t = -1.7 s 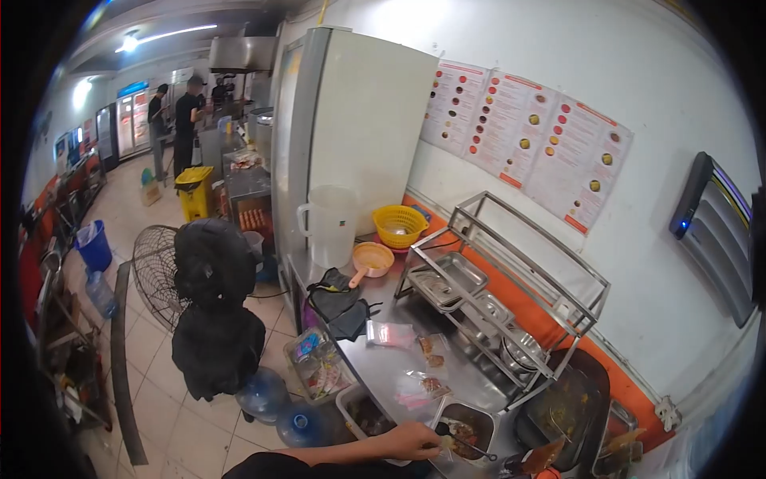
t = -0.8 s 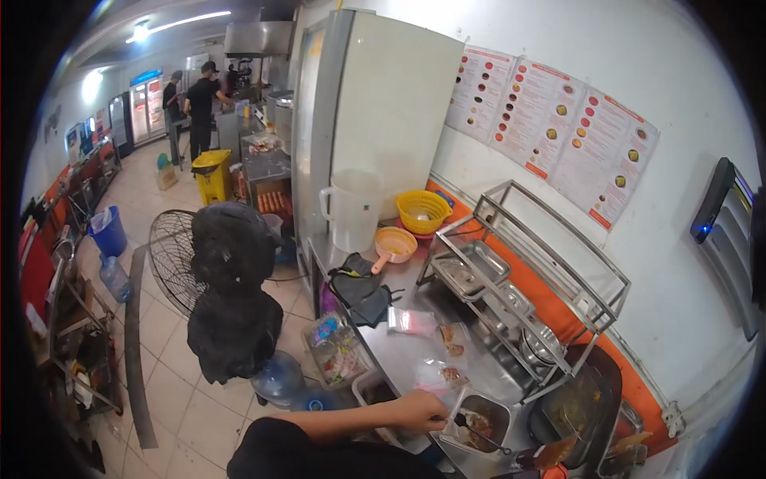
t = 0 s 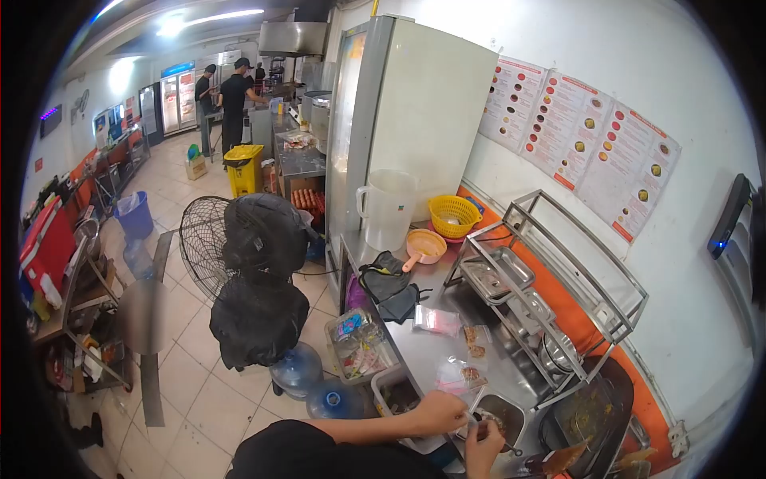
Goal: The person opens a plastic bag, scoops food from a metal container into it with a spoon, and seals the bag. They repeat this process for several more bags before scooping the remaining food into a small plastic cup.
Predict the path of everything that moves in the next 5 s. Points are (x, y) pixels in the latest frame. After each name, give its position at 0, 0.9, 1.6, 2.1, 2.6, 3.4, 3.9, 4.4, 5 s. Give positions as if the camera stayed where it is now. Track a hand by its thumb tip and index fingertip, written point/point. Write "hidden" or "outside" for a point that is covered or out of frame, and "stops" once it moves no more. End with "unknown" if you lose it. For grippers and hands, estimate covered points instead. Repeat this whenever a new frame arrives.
small clear zip bag: (472, 423) (475, 429) (475, 409) (451, 416) (443, 416) (458, 402) (467, 403) (455, 388) (450, 398)
left hand: (464, 415)/(453, 410) (488, 411)/(483, 419) (470, 415)/(497, 385) (448, 426)/(459, 417) (437, 432)/(452, 424) (462, 416)/(465, 405) (474, 416)/(477, 406) (466, 396)/(464, 384) (462, 407)/(460, 407)
right hand: (471, 426)/(477, 425) (491, 427)/(485, 430) (479, 419)/(485, 419) (460, 418)/(463, 415) (443, 423)/(449, 419) (530, 470)/(543, 478) (523, 458)/(537, 456) (498, 433)/(501, 432) (512, 441)/(511, 441)

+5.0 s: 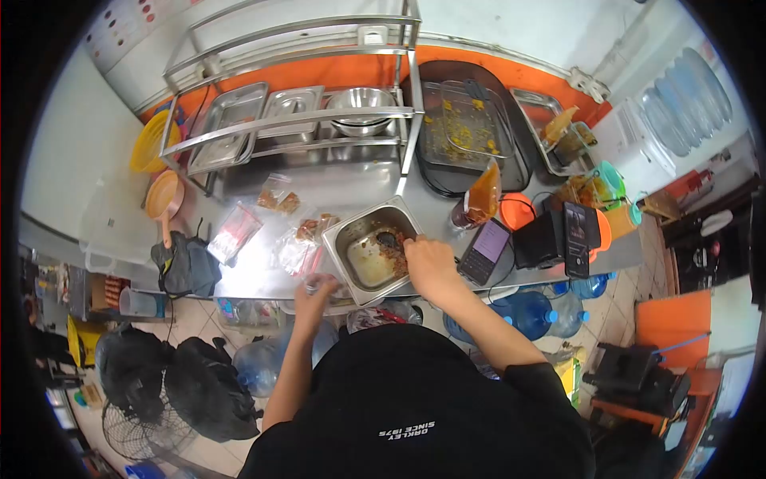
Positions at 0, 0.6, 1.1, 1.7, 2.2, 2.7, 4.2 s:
black long-handled spoon: (396, 245) (392, 246) (400, 274) (390, 268) (390, 272) (383, 265) (405, 268)
square metal food container: (376, 251) (386, 257) (394, 258) stops
small clear zip bag: (314, 286) (323, 263) (338, 278) (336, 272) stops
left hand: (333, 279)/(333, 278) (344, 260)/(339, 251) (357, 272)/(353, 266) (353, 266)/(348, 260) (353, 263)/(348, 257) (358, 265)/(352, 260) (355, 264)/(349, 264)
right hand: (414, 251)/(414, 248) (416, 260)/(414, 250) (430, 282)/(430, 281) (419, 281)/(411, 275) (422, 281)/(414, 278) (417, 276)/(409, 264) (428, 287)/(426, 288)

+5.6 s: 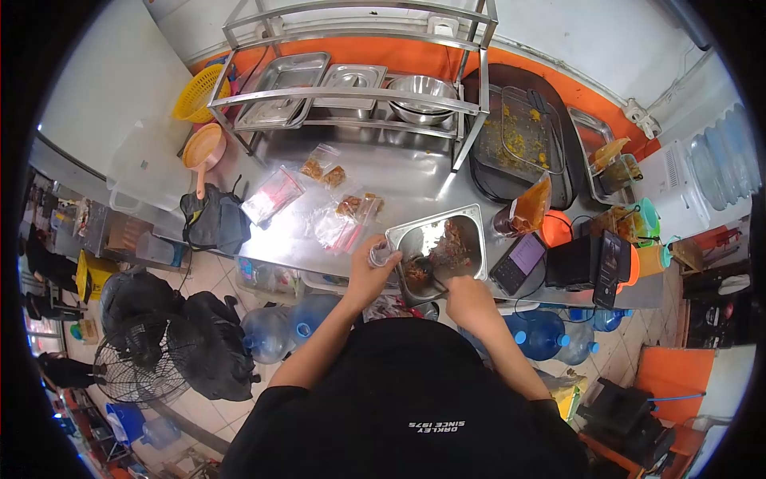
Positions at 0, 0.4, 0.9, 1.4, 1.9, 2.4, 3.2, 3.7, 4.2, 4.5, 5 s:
black long-handled spoon: (432, 275) (426, 267) (431, 274) (438, 277) (419, 267) (443, 261) (473, 238) (451, 244) (443, 239) (442, 234) (453, 232)
small clear zip bag: (381, 254) (382, 257) (383, 259) (386, 261) (387, 264) (358, 226) (426, 237) (424, 238) (419, 233) (417, 232) (408, 231)
left hand: (399, 253)/(392, 246) (400, 254)/(393, 247) (401, 254)/(395, 246) (404, 257)/(396, 250) (403, 261)/(395, 258) (373, 233)/(365, 221) (421, 248)/(432, 223) (434, 251)/(435, 232) (438, 241)/(433, 229) (435, 239)/(431, 228) (429, 238)/(426, 224)
right hand: (457, 289)/(454, 287) (452, 285)/(448, 284) (459, 290)/(451, 283) (459, 292)/(456, 290) (425, 276)/(416, 266) (451, 272)/(444, 267) (480, 237)/(491, 236) (473, 240)/(473, 235) (472, 247)/(477, 245) (468, 247)/(477, 247) (477, 239)/(485, 239)

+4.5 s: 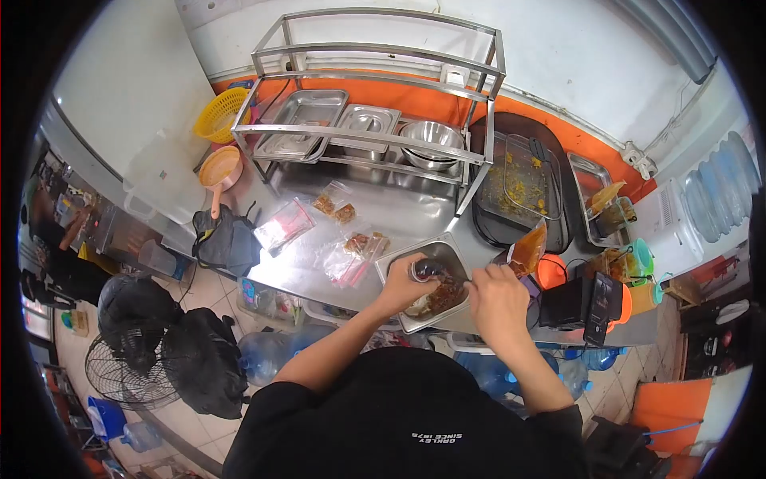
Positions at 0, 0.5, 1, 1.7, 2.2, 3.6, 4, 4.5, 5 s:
black long-handled spoon: (446, 274) (454, 273) (430, 281) stops
small clear zip bag: (420, 272) (412, 270) (387, 280) (411, 292) (414, 298) (414, 292) (406, 306) (416, 290) (410, 296)
left hand: (437, 279)/(434, 269) (431, 278)/(429, 265) (429, 285)/(419, 270) (415, 280)/(423, 286) (429, 305)/(436, 294) (422, 290)/(424, 288) (409, 299)/(415, 278) (430, 292)/(432, 295) (424, 292)/(423, 293)
right hand: (467, 287)/(475, 287) (475, 280)/(482, 281) (452, 288)/(454, 282) (444, 297)/(445, 297) (444, 302)/(441, 297) (444, 300)/(453, 300) (446, 302)/(448, 296) (454, 295)/(454, 291) (454, 298)/(455, 299)

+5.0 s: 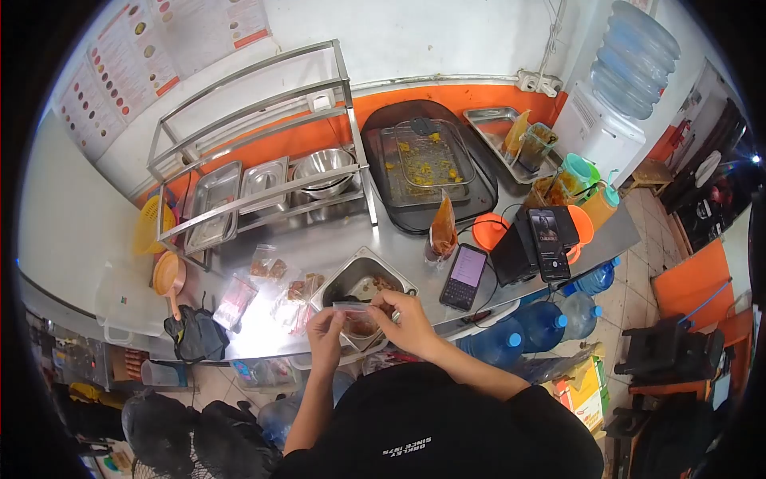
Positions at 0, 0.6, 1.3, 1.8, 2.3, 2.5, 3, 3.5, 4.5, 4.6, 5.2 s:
small clear zip bag: (356, 317) (357, 324) (300, 287) stops
small clear zip bag: hidden hidden hidden hidden hidden (289, 313) (330, 311) (363, 315) (368, 331) stops
left hand: (350, 311)/(351, 312) (353, 311)/(356, 310) (252, 289)/(247, 288) (281, 298)/(272, 295) (280, 290)/(276, 291) (289, 313)/(286, 311) (333, 310)/(321, 298) (352, 308)/(343, 302) (369, 327)/(369, 333) (368, 329)/(363, 331) (353, 338)/(349, 333)
right hand: (372, 306)/(375, 307) (362, 317)/(366, 310) (391, 298)/(392, 300) (390, 306)/(392, 307) (387, 308)/(389, 310) (386, 309)/(390, 311) (343, 310)/(345, 312) (365, 313)/(371, 312) (376, 333)/(378, 329) (376, 330)/(376, 326) (372, 325)/(381, 326)

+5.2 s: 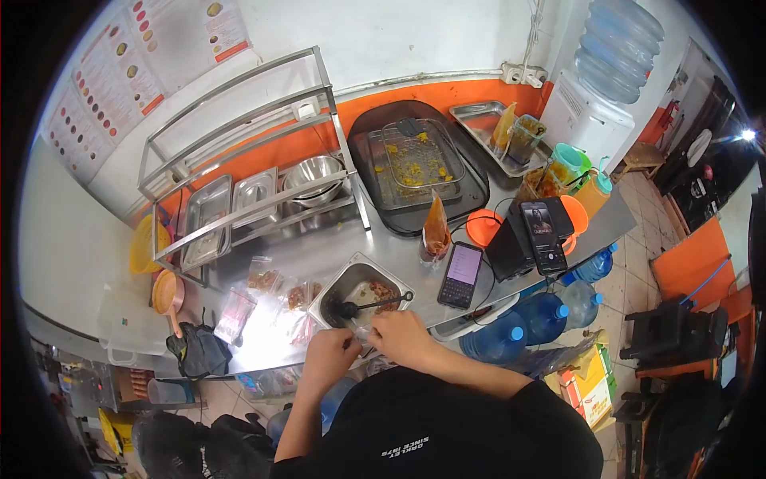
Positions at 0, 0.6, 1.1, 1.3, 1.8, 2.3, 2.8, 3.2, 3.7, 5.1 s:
black long-handled spoon: (373, 304) (373, 304) (373, 304) (373, 304) (373, 304) (373, 304) (373, 304) (373, 304) (373, 304) (355, 309)
small clear zip bag: (363, 339) (357, 318) (356, 301) (358, 305) (358, 341) (363, 320) (367, 354) (359, 336) (351, 315) (301, 334)
left hand: (353, 344)/(349, 340) (352, 324)/(349, 319) (348, 320)/(346, 318) (352, 324)/(355, 326) (345, 321)/(350, 327) (368, 338)/(355, 327) (391, 371)/(359, 307) (370, 335)/(360, 321) (324, 305)/(326, 303) (317, 323)/(309, 322)
right hand: (370, 331)/(380, 331) (370, 315)/(369, 304) (375, 315)/(375, 305) (370, 313)/(371, 307) (363, 326)/(362, 335) (377, 328)/(383, 318) (366, 337)/(359, 327) (365, 328)/(364, 318) (375, 322)/(367, 301) (378, 307)/(378, 302)

